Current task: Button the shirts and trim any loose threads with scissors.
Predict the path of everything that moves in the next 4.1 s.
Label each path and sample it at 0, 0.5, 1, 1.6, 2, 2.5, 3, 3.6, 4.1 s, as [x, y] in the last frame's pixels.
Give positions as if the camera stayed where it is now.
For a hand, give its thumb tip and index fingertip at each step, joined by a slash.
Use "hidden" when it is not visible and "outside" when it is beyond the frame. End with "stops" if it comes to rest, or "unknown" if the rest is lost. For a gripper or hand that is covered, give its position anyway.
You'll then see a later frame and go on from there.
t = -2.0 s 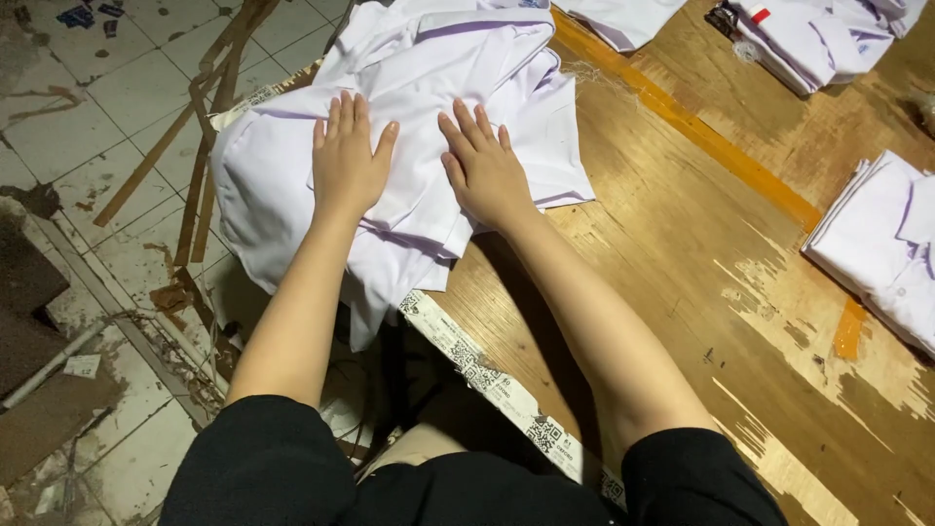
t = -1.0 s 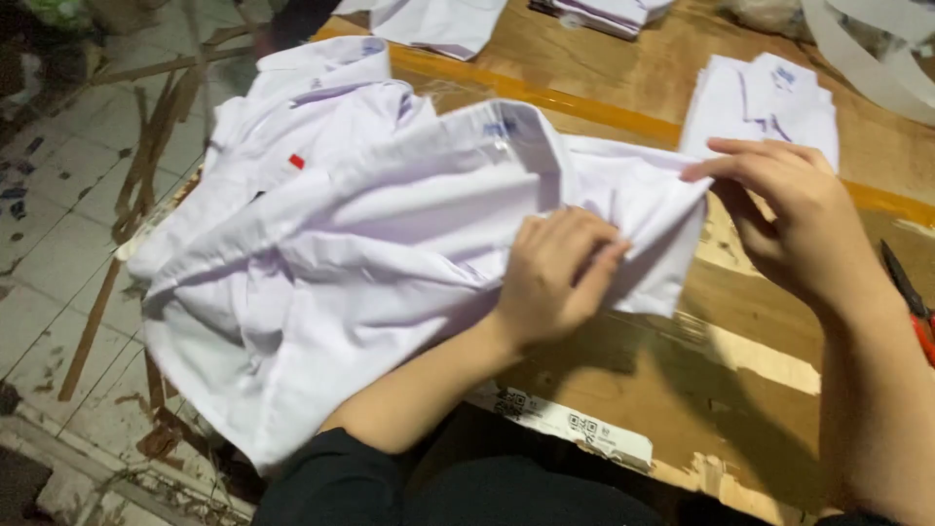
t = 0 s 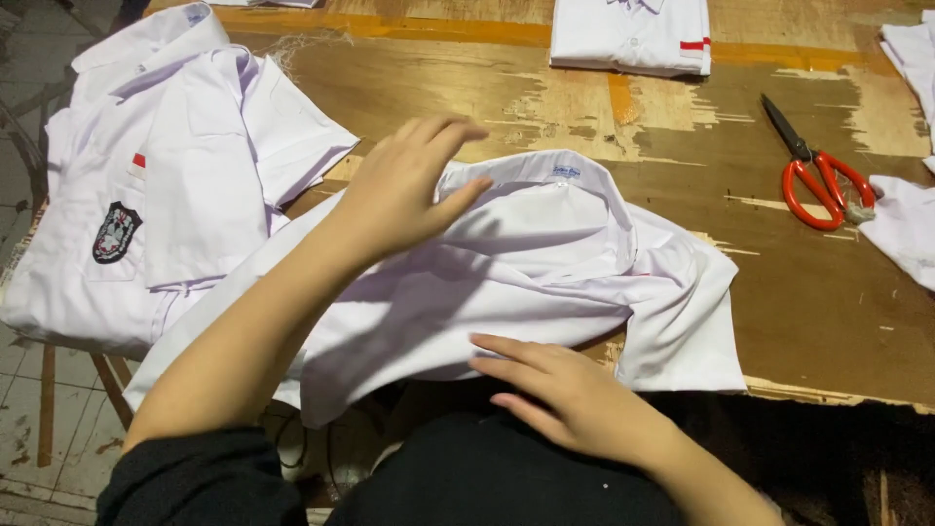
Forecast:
white school shirt with badge: [482, 292] [517, 255] [579, 231] [573, 235] [573, 265] [574, 268] [521, 266] [501, 225] [507, 230]
left hand: [488, 180]/[484, 138] [429, 98]/[435, 77] [352, 161]/[356, 155] [360, 189]/[371, 200] [329, 319]/[335, 326] [383, 258]/[381, 250] [232, 217]/[239, 202] [260, 195]/[228, 176] [346, 266]/[325, 298]
right hand: [499, 404]/[470, 363] [593, 359]/[584, 326] [778, 114]/[751, 113] [592, 389]/[609, 361] [790, 412]/[763, 399] [865, 378]/[862, 375] [852, 337]/[861, 342] [765, 239]/[787, 224] [755, 317]/[763, 317]

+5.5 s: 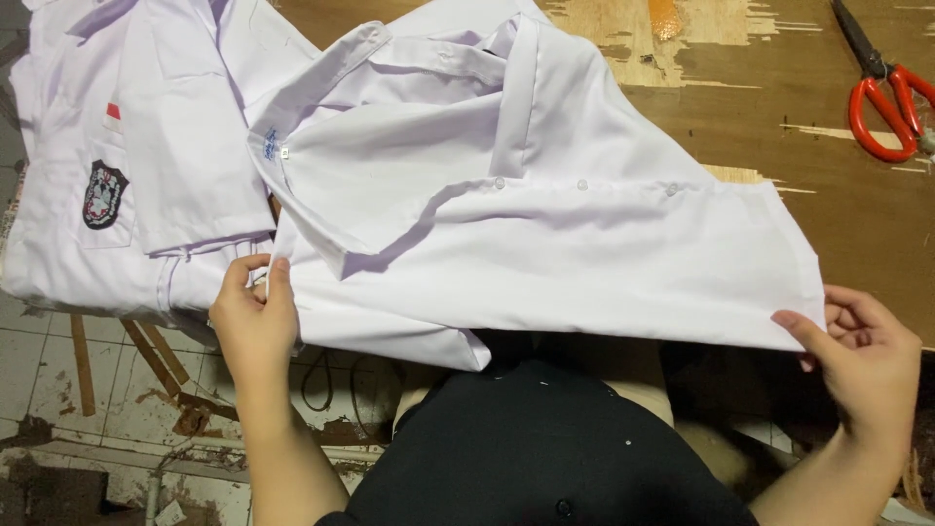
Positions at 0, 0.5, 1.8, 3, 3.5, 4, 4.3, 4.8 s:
white school shirt with badge: [511, 205] [520, 217] [538, 176] [561, 190] [565, 235] [575, 221] [562, 195] [562, 190]
left hand: [279, 265]/[278, 270] [264, 272]/[252, 257] outside [278, 132]/[301, 121] [327, 37]/[320, 33] [402, 28]/[378, 51] outside outside/[336, 23]
right hand: [782, 315]/[807, 294] [805, 336]/[832, 295] [752, 3]/outside unknown

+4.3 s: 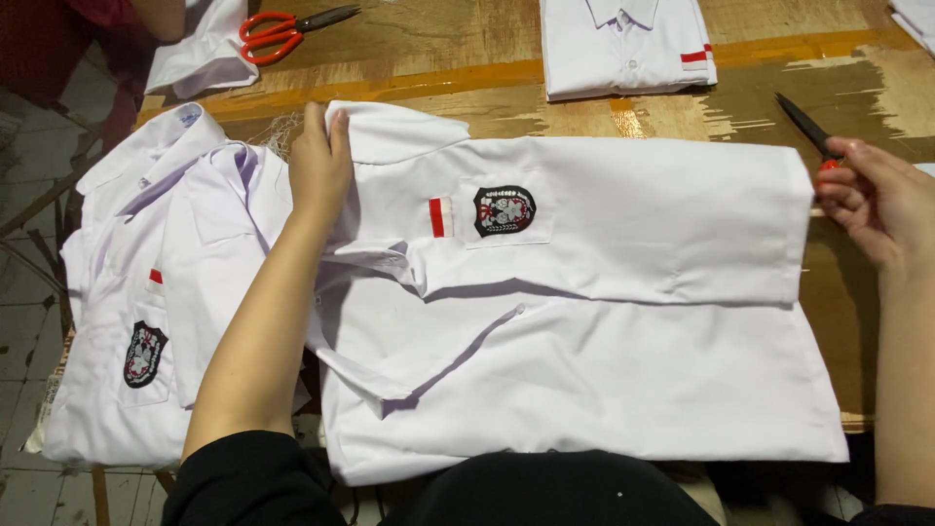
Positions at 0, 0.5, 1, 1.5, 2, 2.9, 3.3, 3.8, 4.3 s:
white school shirt with badge: [562, 292] [561, 286] [558, 292] [567, 272] [560, 289] [561, 290] [558, 290] [555, 280] [551, 276]
left hand: [343, 117]/[335, 137] [356, 145]/[341, 173] [352, 144]/[341, 171] [360, 115]/[352, 136] [371, 171]/[351, 169] [351, 274]/[374, 250] [387, 155]/[355, 154] [359, 110]/[351, 126] [379, 143]/[360, 144]
right hand: [843, 150]/[825, 150] [761, 185]/[746, 163] [716, 169]/[717, 167] [800, 76]/[792, 72] [777, 172]/[788, 208] [779, 246]/[799, 267] [744, 139]/[767, 154] [759, 98]/[767, 106] [758, 158]/[767, 155]

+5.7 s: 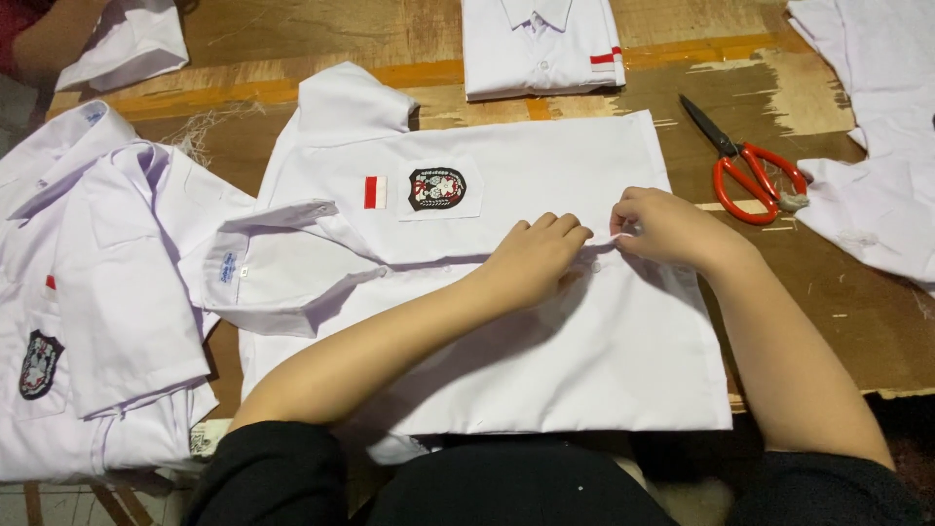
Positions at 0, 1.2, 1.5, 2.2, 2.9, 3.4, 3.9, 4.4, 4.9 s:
red-handled scissors: [741, 165] [731, 159] [732, 164] [734, 186] [744, 228] [753, 230] stops
left hand: [569, 275]/[578, 241] [566, 211]/[571, 217] [594, 257]/[596, 246] [635, 176]/[636, 189] [636, 181]/[636, 182] [640, 185]/[642, 188] [643, 188]/[645, 191] stops
right hand: [622, 245]/[622, 237] [732, 188]/[761, 182] [734, 191]/[757, 189] [736, 213]/[754, 196] [729, 260]/[783, 244] [742, 264]/[801, 247] [745, 262]/[796, 245] [748, 262]/[793, 245] [743, 256]/[788, 240]

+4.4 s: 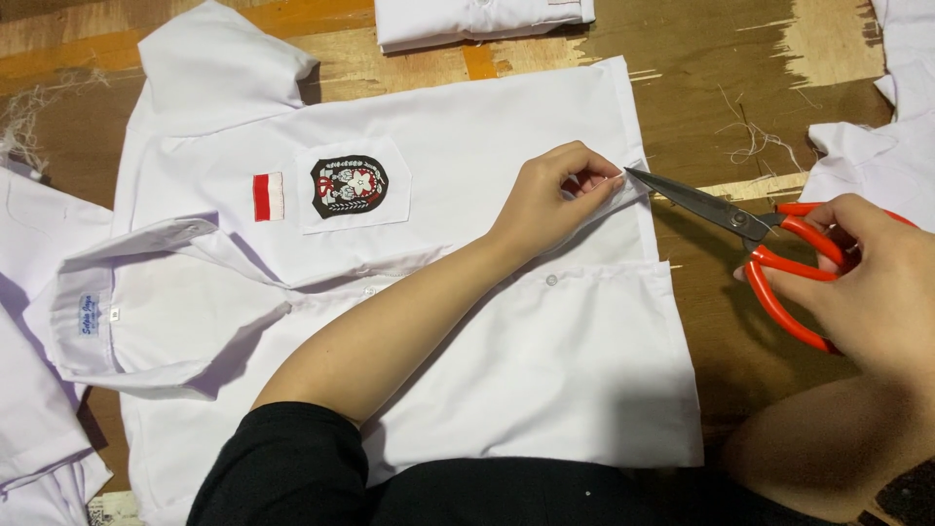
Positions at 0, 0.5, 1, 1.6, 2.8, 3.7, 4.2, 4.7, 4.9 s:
white school shirt with badge: [380, 275] [379, 275] [378, 274] [378, 270] [382, 268] [384, 265] [389, 263] [395, 264] [400, 264]
red-handled scissors: [763, 238] [759, 235] [740, 242] [725, 243] [703, 262] [715, 255] [742, 190] [800, 214] [800, 214]
left hand: [616, 181]/[617, 185] [622, 177]/[619, 177] [610, 157]/[615, 159] [594, 140]/[596, 144] [598, 142]/[600, 145] [599, 142]/[604, 147] [611, 158]/[617, 158] [626, 176]/[629, 170] [627, 176]/[632, 172]
right hand: [741, 272]/[799, 252] [736, 267]/[794, 248] [718, 284]/[784, 257] [713, 247]/[711, 288] [715, 219]/[692, 326] [710, 215]/[748, 320] [732, 213]/[770, 219] [651, 195]/[651, 170] [640, 184]/[636, 177]

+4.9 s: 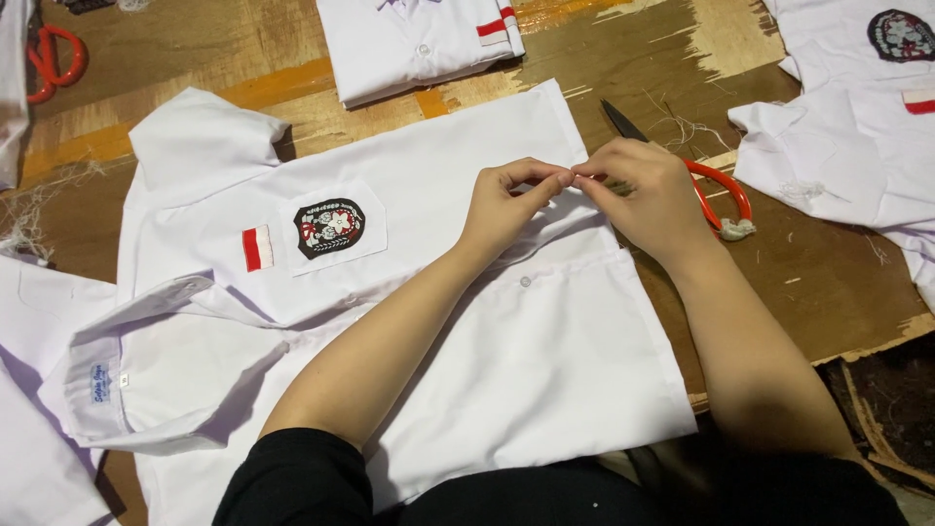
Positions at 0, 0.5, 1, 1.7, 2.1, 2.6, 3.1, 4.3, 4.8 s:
red-handled scissors: [701, 183] [701, 183] [701, 183] [670, 178] [668, 179] [674, 169] [674, 169] [674, 169] [681, 181]
left hand: [569, 179]/[573, 175] [576, 188]/[579, 179] [601, 230]/[605, 220] [621, 269]/[627, 241] [625, 248]/[626, 247] [618, 236]/[617, 244] [614, 228]/[620, 237] [612, 237]/[610, 243] [612, 232]/[606, 240]
right hand: [581, 184]/[575, 177] [628, 169]/[622, 168] [639, 158]/[627, 144] [654, 221]/[697, 215] [649, 210]/[679, 211] [609, 238]/[619, 234] [624, 208]/[623, 222] [658, 189]/[686, 210] [668, 224]/[713, 212]

